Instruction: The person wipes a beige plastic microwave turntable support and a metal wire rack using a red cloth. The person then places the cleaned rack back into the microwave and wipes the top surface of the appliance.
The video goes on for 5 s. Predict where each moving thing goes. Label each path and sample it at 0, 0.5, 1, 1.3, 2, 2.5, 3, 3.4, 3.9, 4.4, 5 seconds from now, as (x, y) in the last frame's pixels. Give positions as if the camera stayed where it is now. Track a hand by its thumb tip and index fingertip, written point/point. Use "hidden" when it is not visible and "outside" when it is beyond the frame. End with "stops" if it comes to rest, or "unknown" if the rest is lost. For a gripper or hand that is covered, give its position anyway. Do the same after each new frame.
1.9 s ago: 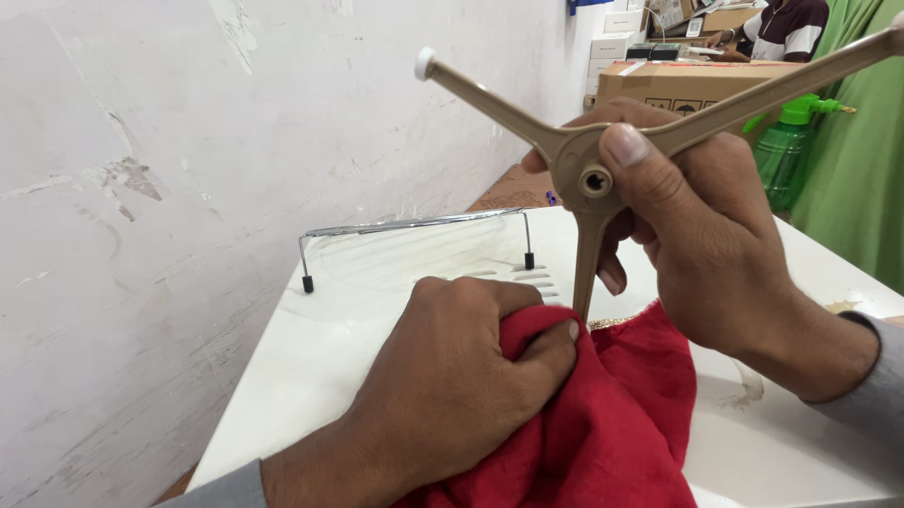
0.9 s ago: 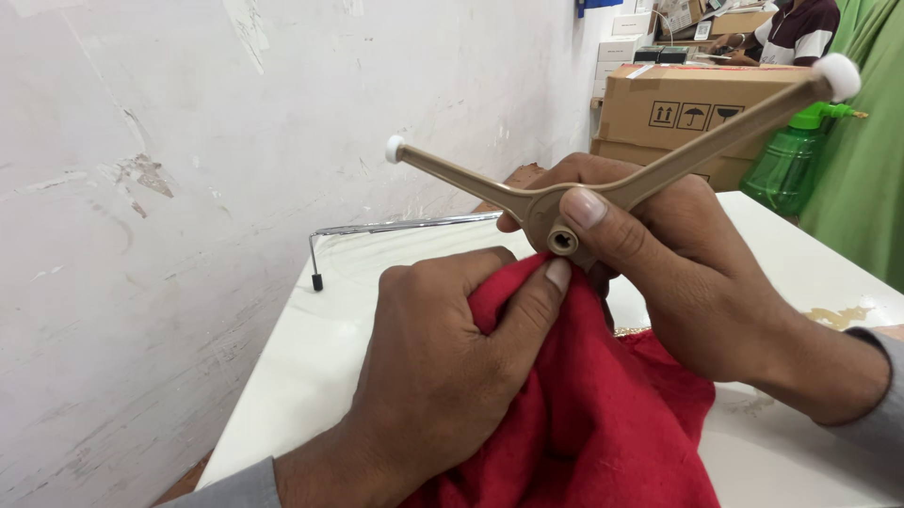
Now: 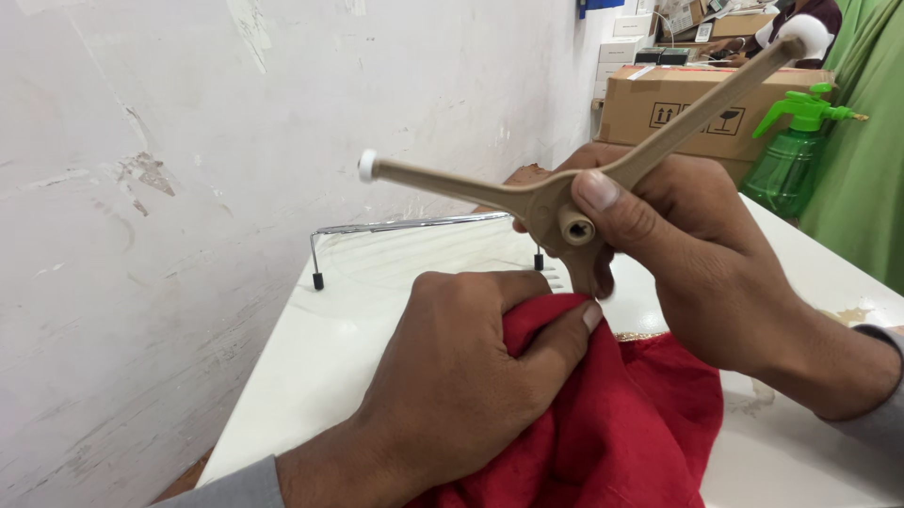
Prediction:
beige three-armed turntable support: (572, 222) (608, 138) (613, 160) (621, 184) (560, 196) (556, 215) (541, 232) (538, 223) (535, 227) (540, 239) (542, 242)
red cloth: (605, 412) (584, 392) (582, 395) (583, 395) (582, 395) (587, 392) (589, 398) (588, 401) (583, 395) (591, 405) (593, 408)
left hand: (590, 320)/(557, 347) (540, 281)/(519, 319) (538, 287)/(516, 340) (544, 286)/(522, 336) (545, 285)/(527, 342) (556, 272)/(542, 329) (574, 289)/(566, 319) (567, 291)/(543, 336) (560, 284)/(543, 322) (574, 301)/(556, 321) (569, 327)/(547, 351)
right hand: (596, 181)/(535, 215) (637, 105)/(568, 112) (688, 91)/(594, 145) (640, 175)/(601, 79) (580, 169)/(568, 144) (558, 168)/(564, 156) (548, 194)/(566, 183) (563, 181)/(560, 172) (606, 133)/(557, 176) (611, 133)/(558, 187) (612, 136)/(560, 196)

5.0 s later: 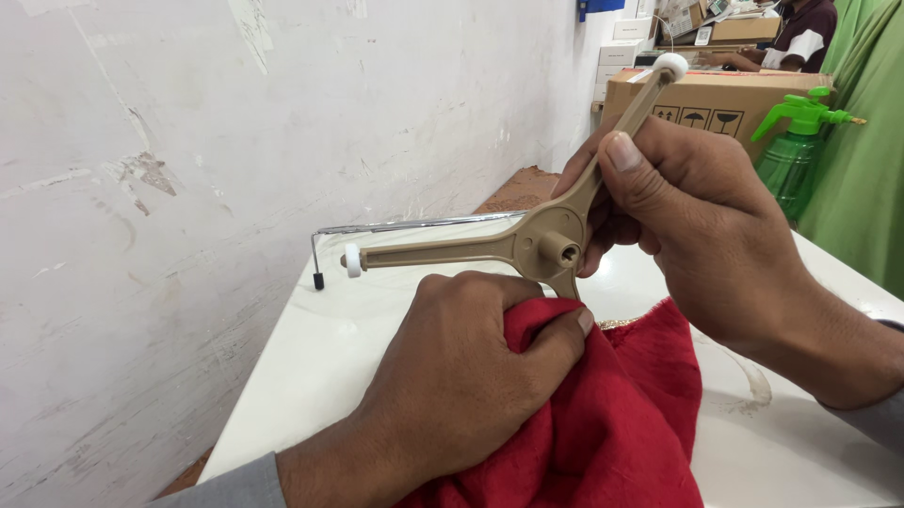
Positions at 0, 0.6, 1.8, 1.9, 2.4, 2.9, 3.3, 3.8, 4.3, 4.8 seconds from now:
beige three-armed turntable support: (551, 246) (552, 245) (556, 233) (554, 234) (552, 211) (573, 170) (575, 162) (572, 167) (563, 179) (568, 174)
red cloth: (599, 409) (603, 412) (598, 407) (594, 399) (597, 416) (597, 418) (597, 419) (594, 415) (588, 405) (576, 407)
left hand: (577, 329)/(554, 352) (592, 321)/(560, 342) (578, 305)/(552, 340) (580, 293)/(560, 322) (582, 321)/(547, 354) (579, 347)/(552, 366) (580, 354)/(553, 370) (577, 342)/(540, 376) (563, 317)/(538, 353) (557, 320)/(533, 354)
right hand: (623, 143)/(569, 200) (613, 148)/(577, 208) (627, 139)/(584, 196) (621, 144)/(582, 198) (628, 125)/(586, 175) (659, 95)/(599, 140) (667, 87)/(601, 130) (663, 90)/(598, 134) (650, 102)/(595, 148) (660, 94)/(603, 137)

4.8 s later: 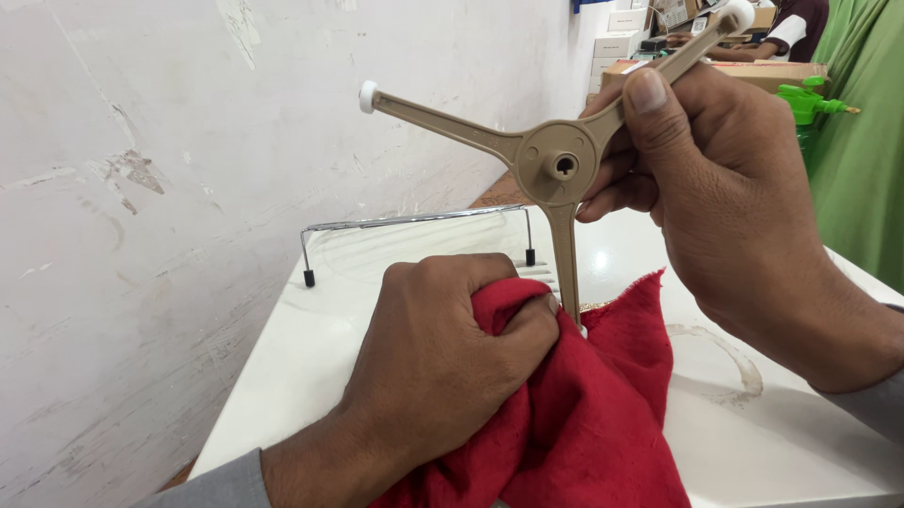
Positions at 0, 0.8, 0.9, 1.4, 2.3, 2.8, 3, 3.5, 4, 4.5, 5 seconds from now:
beige three-armed turntable support: (557, 164) (548, 180) (553, 172) (544, 187) (534, 206) (544, 200) (655, 196) outside outside hidden hidden
red cloth: (568, 399) (573, 393) (567, 396) (570, 400) (560, 378) (568, 393) (539, 374) (535, 369) (533, 379) (545, 389) (548, 386)
left hand: (548, 312)/(524, 347) (549, 300)/(528, 325) (552, 307)/(523, 330) (558, 303)/(532, 329) (546, 253)/(530, 301) (553, 276)/(530, 307) (527, 245)/(519, 254) (533, 256)/(514, 273) (545, 276)/(520, 289) (549, 290)/(520, 303) (547, 287)/(519, 296)
right hand: (648, 79)/(591, 125) (634, 96)/(579, 139) (642, 88)/(587, 134) (626, 104)/(575, 154) (604, 128)/(571, 157) (622, 121)/(579, 151) (789, 79)/(686, 118) outside outside/(481, 485) (506, 456)/(498, 427) (497, 484)/(492, 449)

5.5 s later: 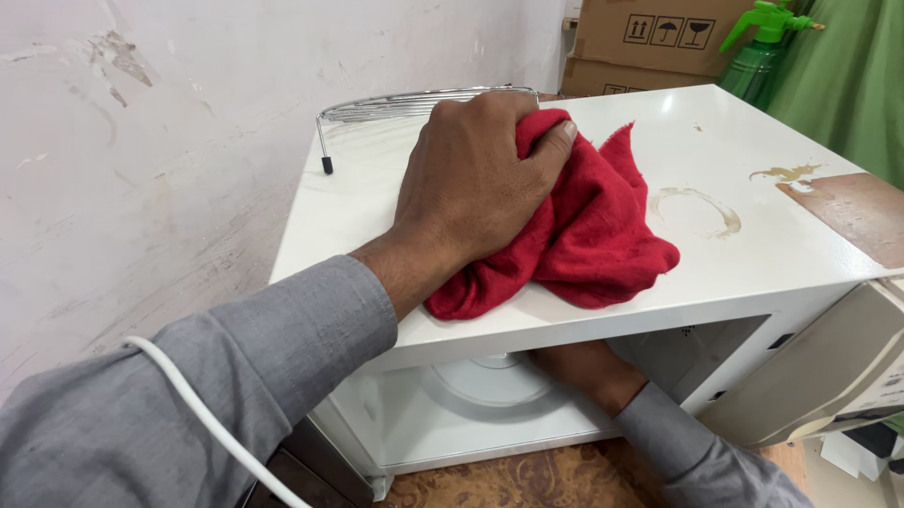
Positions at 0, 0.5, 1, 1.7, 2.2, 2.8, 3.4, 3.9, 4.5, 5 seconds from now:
red cloth: (568, 222) (573, 231) (575, 255) (686, 263) (408, 37) (395, 154) (408, 140) (405, 47) outside (471, 93)
round metal wire rack: (424, 103) (424, 103) (424, 103) (502, 123) (559, 106) (569, 164) (584, 125) outside (619, 168) (597, 164)
left hand: (566, 128)/(536, 152) (569, 149)/(536, 174) (573, 168)/(534, 192) (709, 278)/(656, 275) outside (472, 45)/(432, 22) outside outside outside outside
right hand: (515, 328)/(505, 288) (701, 405)/(628, 375) (418, 24)/(406, 8) (450, 69)/(477, 53) (509, 27)/(515, 20) (508, 66)/outside outside outside outside outside

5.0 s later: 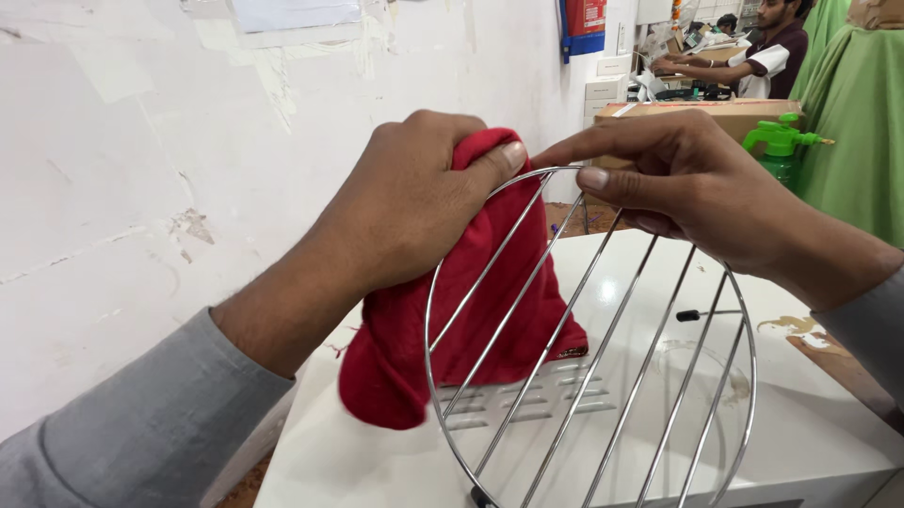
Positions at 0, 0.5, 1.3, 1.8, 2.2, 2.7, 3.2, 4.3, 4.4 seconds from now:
red cloth: (473, 289) (454, 367) (435, 419) (446, 371) (446, 434) (459, 440) (486, 349) (521, 392) (531, 404)
round metal wire rack: (589, 346) (643, 413) (644, 426) (649, 432) (649, 433) (646, 432) (651, 434) (662, 443) (663, 445)
left hand: (516, 148)/(498, 181) (541, 258)/(513, 237) (512, 335)/(488, 321) (448, 433)/(473, 394) (505, 334)/(512, 307) (512, 321)/(522, 297) (538, 422)/(540, 390) (579, 366)/(609, 326) (591, 328)/(614, 290)
right hand: (584, 183)/(545, 170) (567, 248)/(550, 265) (537, 283)/(546, 293) (537, 288)/(551, 283) (550, 287)/(551, 276) (556, 264)/(569, 276) (556, 247)/(560, 256) (568, 248)/(552, 266) (578, 254)/(554, 268)

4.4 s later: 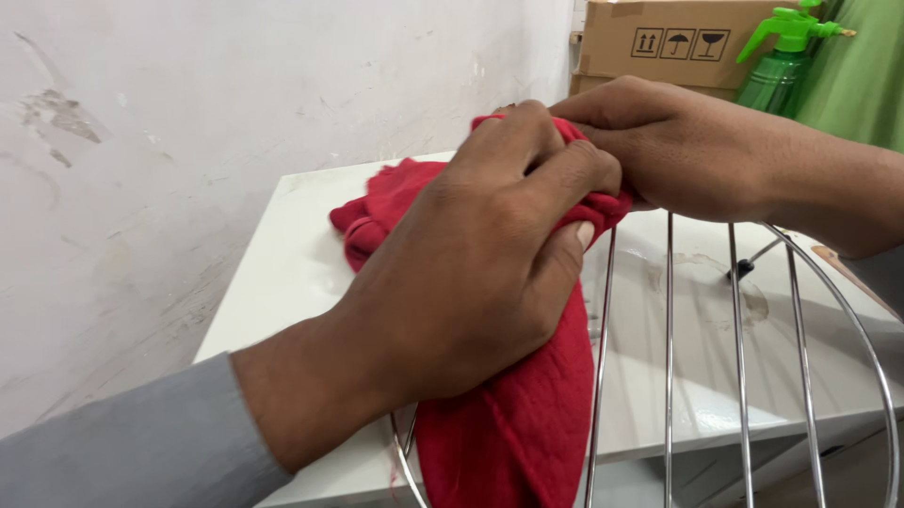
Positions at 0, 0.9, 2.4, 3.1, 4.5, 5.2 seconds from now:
red cloth: (494, 339) (475, 315) (514, 322) (493, 316) (279, 114) (507, 256)
round metal wire rack: (644, 370) (631, 364) (607, 341) (613, 345) (614, 336) (634, 310)
left hand: (578, 239)/(615, 183) (565, 294)/(582, 250) (619, 213)/(633, 188) (572, 303)/(593, 306) (261, 11)/outside (617, 428)/(662, 384)
right hand: (562, 148)/(531, 168) (552, 156)/(574, 199) (585, 150)/(540, 153) (568, 145)/(534, 176) (572, 127)/(553, 178) (565, 140)/(545, 196)

